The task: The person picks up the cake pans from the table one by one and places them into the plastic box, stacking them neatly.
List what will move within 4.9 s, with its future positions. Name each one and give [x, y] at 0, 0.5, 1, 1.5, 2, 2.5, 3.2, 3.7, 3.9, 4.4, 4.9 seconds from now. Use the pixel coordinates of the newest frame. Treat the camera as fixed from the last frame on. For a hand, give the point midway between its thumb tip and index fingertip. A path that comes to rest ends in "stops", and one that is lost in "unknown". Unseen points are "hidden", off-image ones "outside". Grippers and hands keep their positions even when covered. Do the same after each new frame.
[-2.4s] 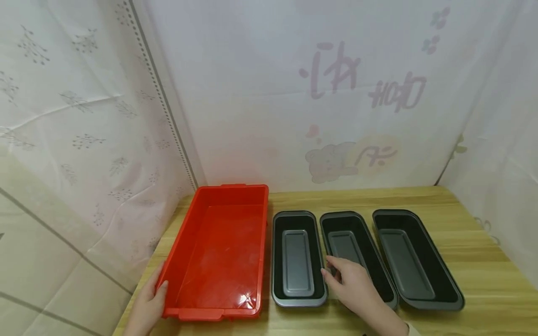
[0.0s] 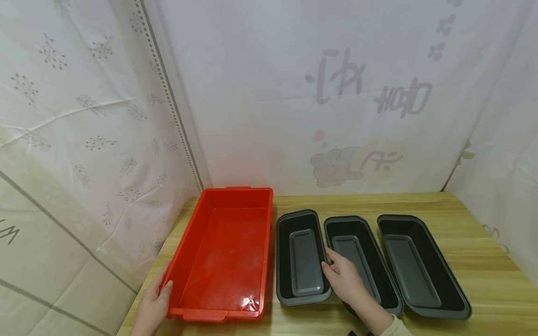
small dark gray loaf pan: [303, 257] [304, 258] [304, 258] [307, 255] [309, 252] [307, 250] [299, 248] [293, 246] [291, 245] [287, 241] [279, 240]
right hand: [317, 257] [319, 258] [321, 259] [324, 256] [327, 254] [326, 251] [319, 248] [313, 245] [310, 244] [304, 240] [297, 239]

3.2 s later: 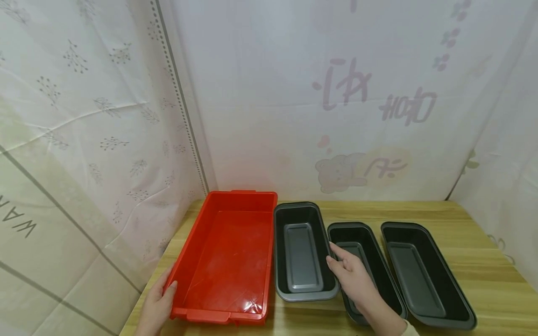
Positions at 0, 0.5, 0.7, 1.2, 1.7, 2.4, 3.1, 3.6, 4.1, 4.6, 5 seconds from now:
small dark gray loaf pan: [303, 251] [298, 249] [295, 247] [291, 243] [284, 243] [272, 240] [261, 237] [252, 237] [245, 239] [239, 243] [238, 243]
right hand: [322, 251] [316, 249] [313, 247] [308, 243] [301, 242] [288, 240] [278, 238] [268, 238] [260, 239] [252, 239] [251, 241]

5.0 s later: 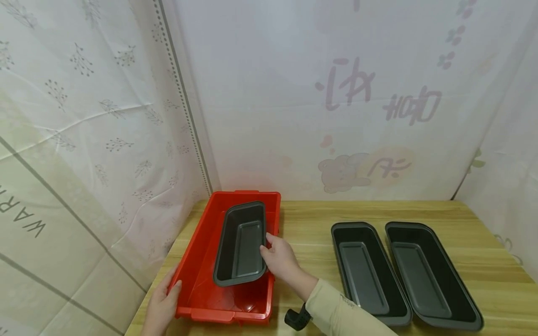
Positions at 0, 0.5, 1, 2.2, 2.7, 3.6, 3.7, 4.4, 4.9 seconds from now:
right hand: [254, 240] [252, 241] [249, 251] [249, 258] [252, 252] [246, 253] [247, 254] [268, 257] [287, 258]

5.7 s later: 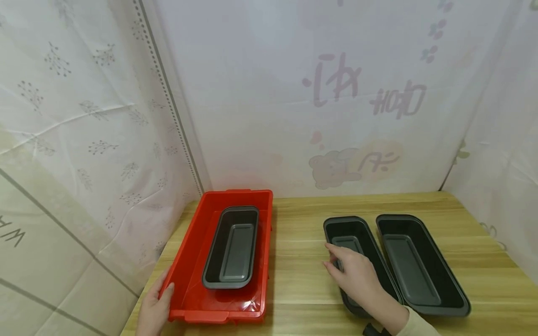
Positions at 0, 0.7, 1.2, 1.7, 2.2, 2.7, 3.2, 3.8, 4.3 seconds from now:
right hand: [317, 256] [342, 257] [365, 257] [377, 261] [378, 265] [378, 267] [377, 265] [378, 267] [380, 270]

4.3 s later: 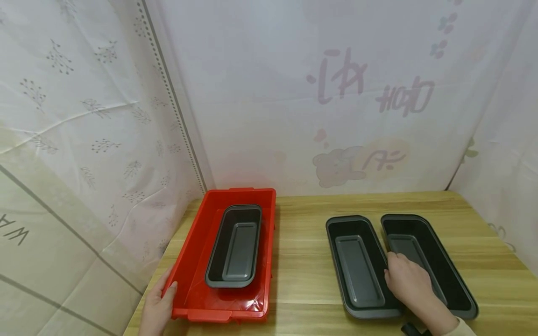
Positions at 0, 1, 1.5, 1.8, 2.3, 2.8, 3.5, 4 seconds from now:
medium dark gray loaf pan: [361, 265] [362, 271] [357, 271] [356, 270] [355, 268] [355, 265] [352, 262] [348, 262]
right hand: [384, 271] [384, 268] [375, 265] [373, 263] [372, 262] [372, 261] [370, 259] [365, 256]

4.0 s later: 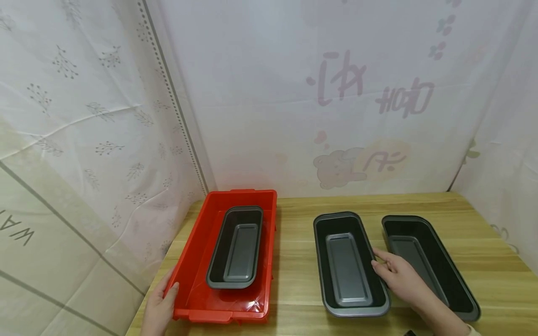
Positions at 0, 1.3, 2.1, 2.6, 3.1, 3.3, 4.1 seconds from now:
medium dark gray loaf pan: [349, 262] [340, 256] [336, 255] [334, 255] [332, 254] [330, 255] [326, 253]
right hand: [366, 257] [357, 251] [353, 249] [350, 249] [349, 250] [348, 250] [343, 247]

